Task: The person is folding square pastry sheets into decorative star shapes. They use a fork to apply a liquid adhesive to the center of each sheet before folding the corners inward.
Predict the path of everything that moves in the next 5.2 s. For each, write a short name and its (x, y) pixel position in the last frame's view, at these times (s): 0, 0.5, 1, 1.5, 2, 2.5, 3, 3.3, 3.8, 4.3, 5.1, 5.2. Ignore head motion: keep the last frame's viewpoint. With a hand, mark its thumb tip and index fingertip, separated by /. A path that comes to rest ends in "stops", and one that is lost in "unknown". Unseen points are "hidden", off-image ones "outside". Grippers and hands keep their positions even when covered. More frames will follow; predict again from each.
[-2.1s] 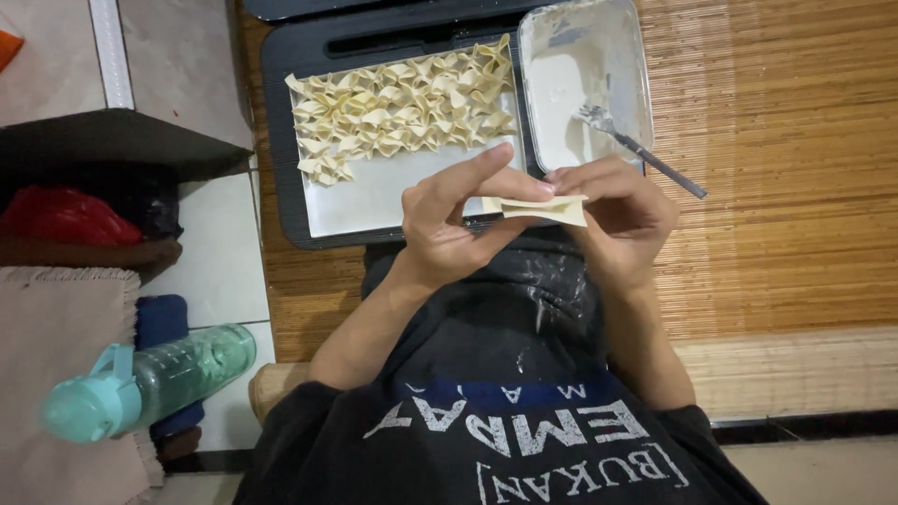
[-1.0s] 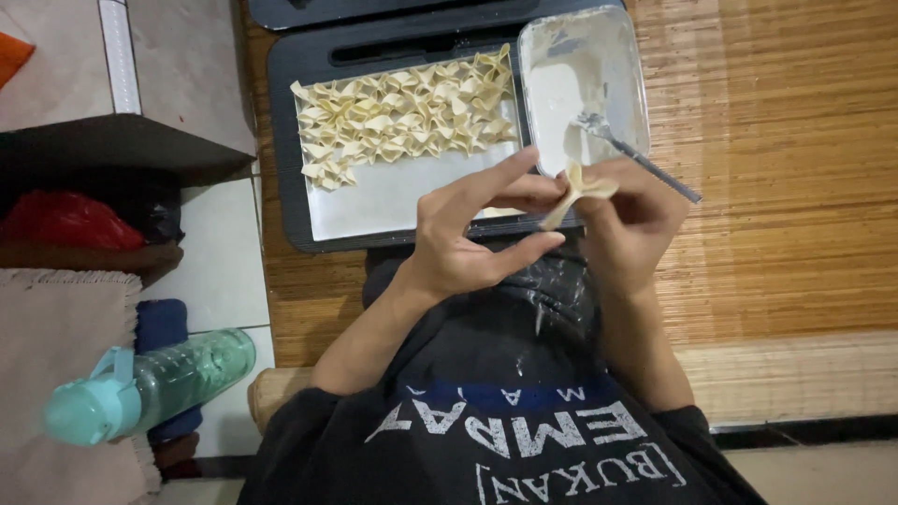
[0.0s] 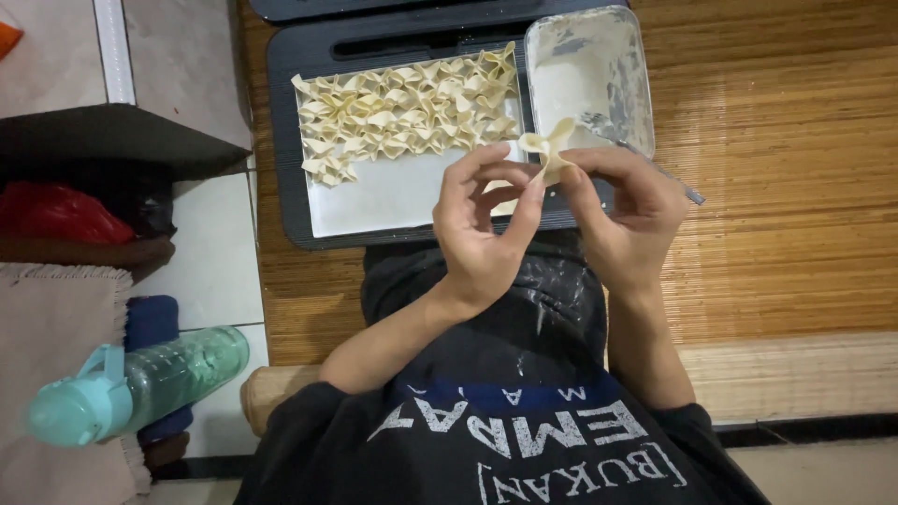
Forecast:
pastry sheet folded into a star: (549, 150) (540, 174) (545, 178) (553, 180) (554, 170) (558, 180) (561, 190) (560, 196) (549, 189) (542, 206) (522, 196) (523, 195)
left hand: (545, 186)/(509, 142) (521, 170)/(540, 144) (530, 179)/(544, 159) (536, 180)/(548, 160) (532, 170)/(542, 152) (540, 178)/(552, 160) (547, 189)/(556, 171) (549, 193)/(558, 176) (547, 199)/(541, 179) (537, 214)/(526, 198) (514, 200)/(484, 181) (515, 198)/(484, 177)
right hand: (562, 167)/(568, 164) (573, 162)/(577, 160) (561, 187)/(568, 165) (567, 195)/(572, 163) (565, 177)/(574, 163) (562, 186)/(579, 172) (561, 201)/(578, 185) (557, 210)/(573, 193) (556, 190)/(558, 175) (543, 213)/(546, 195) (522, 198)/(536, 185) (522, 199)/(534, 185)

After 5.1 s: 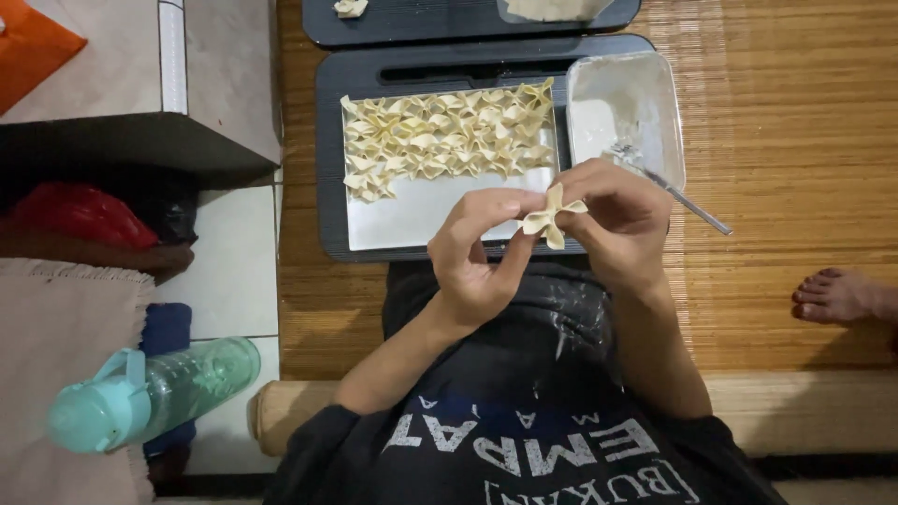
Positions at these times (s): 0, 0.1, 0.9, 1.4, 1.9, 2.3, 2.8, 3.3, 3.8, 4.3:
pastry sheet folded into a star: (551, 215) (554, 214) (540, 212) (559, 222) (529, 201) (551, 195) (527, 217) (454, 235) (418, 192) (401, 181)
left hand: (547, 218)/(524, 198) (549, 216)/(525, 194) (539, 212)/(502, 195) (557, 231)/(516, 181) (532, 206)/(477, 173) (529, 217)/(499, 183) (526, 220)/(490, 189) (450, 237)/(422, 220) (394, 228)/(368, 212) (372, 232)/(345, 216)
right hand: (548, 217)/(561, 205) (549, 218)/(561, 206) (536, 232)/(557, 209) (556, 221)/(564, 211) (536, 216)/(556, 188) (546, 203)/(557, 195) (530, 219)/(537, 211) (465, 240)/(460, 225) (424, 198)/(420, 190) (404, 176)/(396, 167)

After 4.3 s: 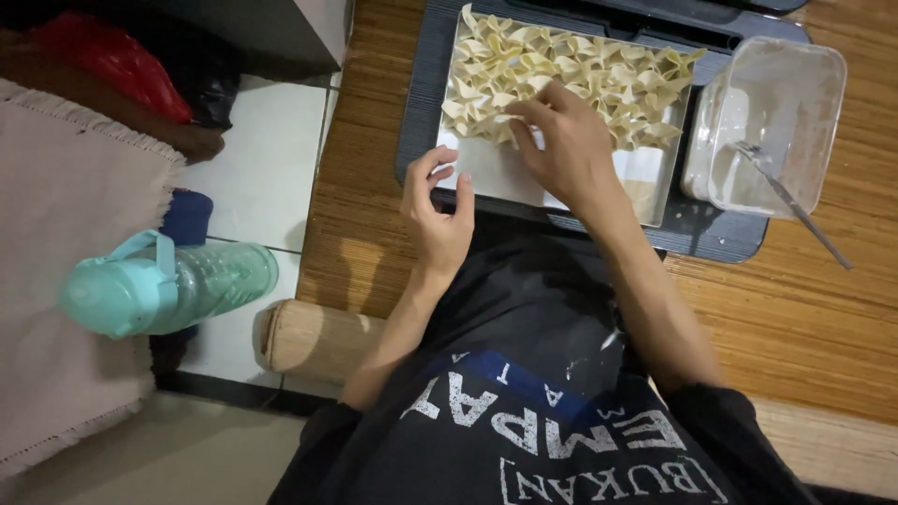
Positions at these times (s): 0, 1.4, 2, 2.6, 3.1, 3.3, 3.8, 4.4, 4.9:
pastry sheet folded into a star: (511, 129) (519, 169) (542, 187) (511, 162) (486, 131) (488, 131) (491, 132) (518, 132) (519, 134)
left hand: (466, 178)/(448, 151) (522, 175)/(516, 155) (543, 194)/(539, 177) (513, 167)/(508, 151) (472, 169)/(471, 153) (480, 172)/(475, 153) (489, 173)/(484, 151) (492, 174)/(488, 139) (495, 175)/(488, 139)
right hand: (517, 125)/(511, 111) (525, 171)/(524, 162) (543, 182)/(547, 181) (526, 157)/(525, 152) (503, 122)/(501, 122) (500, 126)/(496, 123) (495, 137)/(500, 121) (524, 142)/(529, 125) (531, 142)/(532, 126)

